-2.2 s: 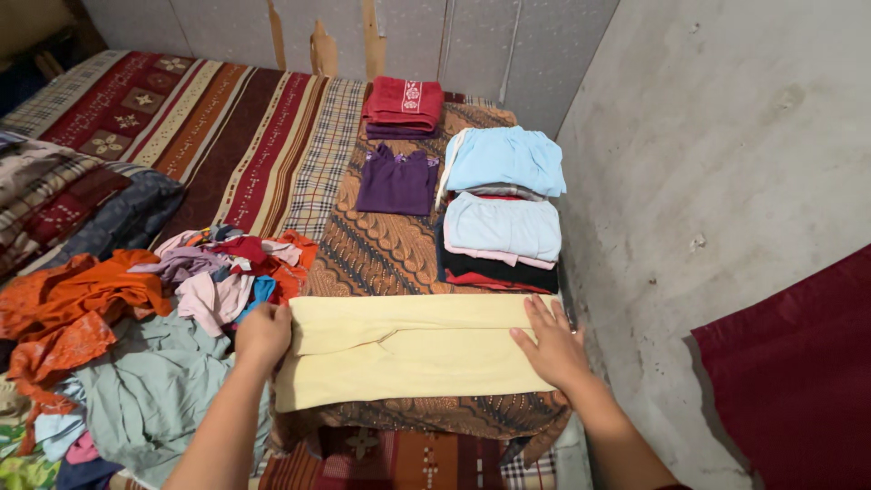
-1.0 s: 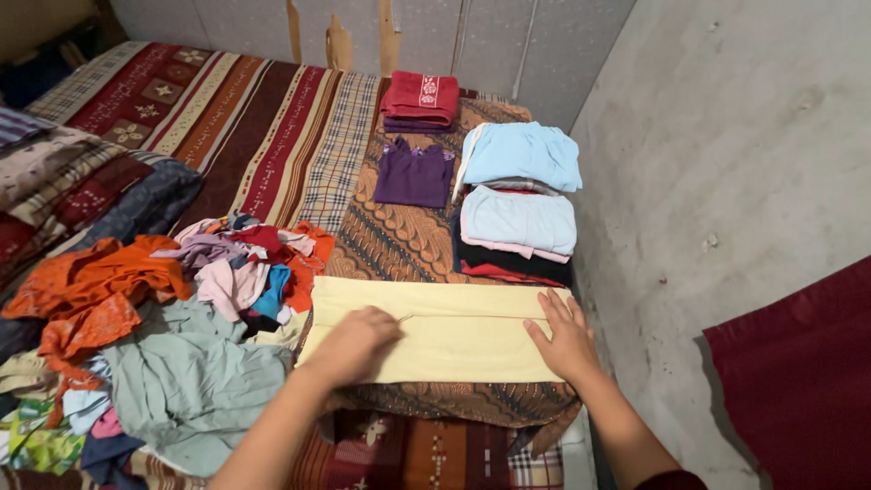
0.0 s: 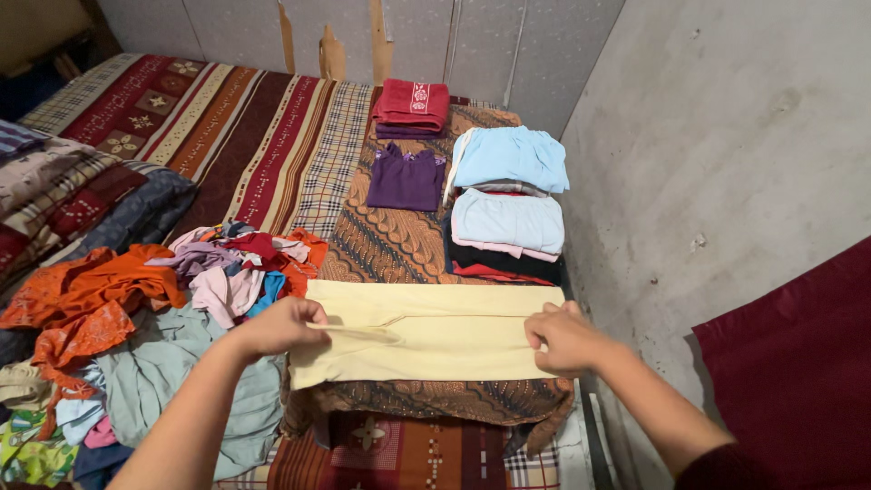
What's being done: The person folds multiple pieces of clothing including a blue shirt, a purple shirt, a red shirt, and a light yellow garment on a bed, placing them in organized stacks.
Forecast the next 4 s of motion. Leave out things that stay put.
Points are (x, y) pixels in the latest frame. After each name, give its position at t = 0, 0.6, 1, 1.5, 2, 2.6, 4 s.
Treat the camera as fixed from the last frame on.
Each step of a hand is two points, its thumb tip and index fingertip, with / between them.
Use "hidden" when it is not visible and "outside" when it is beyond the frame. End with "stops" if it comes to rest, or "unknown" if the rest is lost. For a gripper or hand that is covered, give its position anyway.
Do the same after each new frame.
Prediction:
light yellow shirt: (433, 331) (441, 334) (439, 329) (437, 332) (432, 335) (428, 336) (385, 331)
left hand: (329, 347)/(324, 343) (331, 328)/(331, 318) (323, 322)/(315, 304) (366, 324)/(346, 290) (393, 325)/(396, 313) (441, 332)/(430, 295) (359, 320)/(377, 310)
right hand: (543, 358)/(542, 347) (560, 332)/(559, 336) (568, 335)/(576, 336) (564, 315)/(575, 309) (550, 327)/(542, 318) (508, 326)/(514, 299) (411, 299)/(414, 297)

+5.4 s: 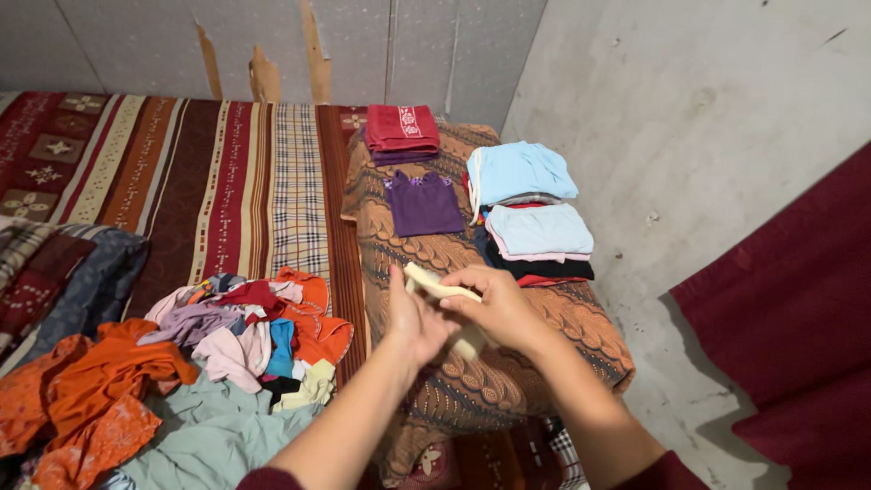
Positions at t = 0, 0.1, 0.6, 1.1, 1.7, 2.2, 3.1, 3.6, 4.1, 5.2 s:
light yellow shirt: (442, 302) (439, 263) (445, 316) (444, 313) (448, 318) (442, 317) (447, 329) (438, 313) (431, 191) (434, 197)
left hand: (397, 268)/(446, 272) (387, 253)/(447, 249) (392, 333)/(389, 333) (399, 328)/(393, 333) (407, 317)/(409, 322) (395, 323)/(393, 315) (417, 322)/(390, 309) (409, 305)/(416, 291) (410, 193)/(396, 160) (406, 253)/(399, 246)
right hand: (448, 303)/(444, 291) (451, 301)/(442, 286) (479, 344)/(485, 338) (474, 337)/(482, 335) (475, 333)/(490, 321) (475, 340)/(484, 313) (470, 334)/(494, 331) (468, 312)/(467, 283) (457, 190)/(450, 166) (422, 236)/(418, 216)

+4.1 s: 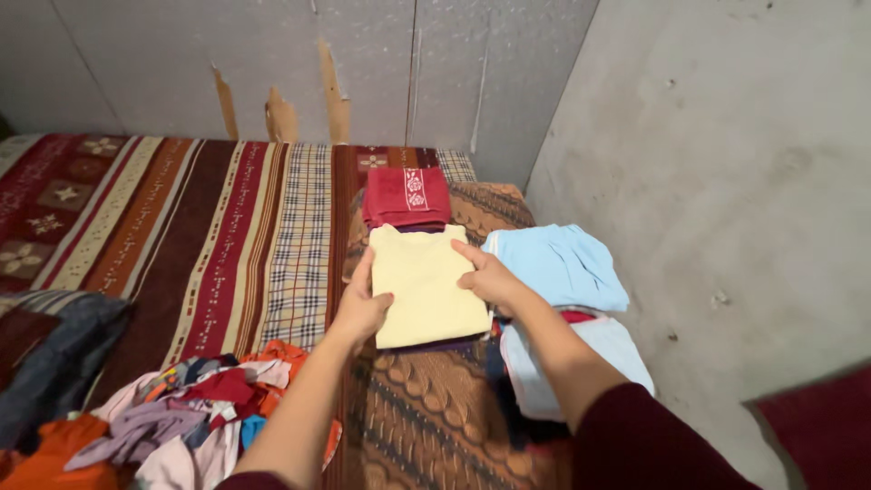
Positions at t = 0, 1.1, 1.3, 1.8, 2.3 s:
light yellow shirt: (426, 286) (429, 296) (423, 305) stops
left hand: (396, 291)/(383, 246) (388, 368)/(382, 355) (350, 398)/(349, 395) outside outside
right hand: (460, 285)/(454, 247) (409, 350)/(409, 316) (383, 356)/(390, 322) outside/(191, 465) outside

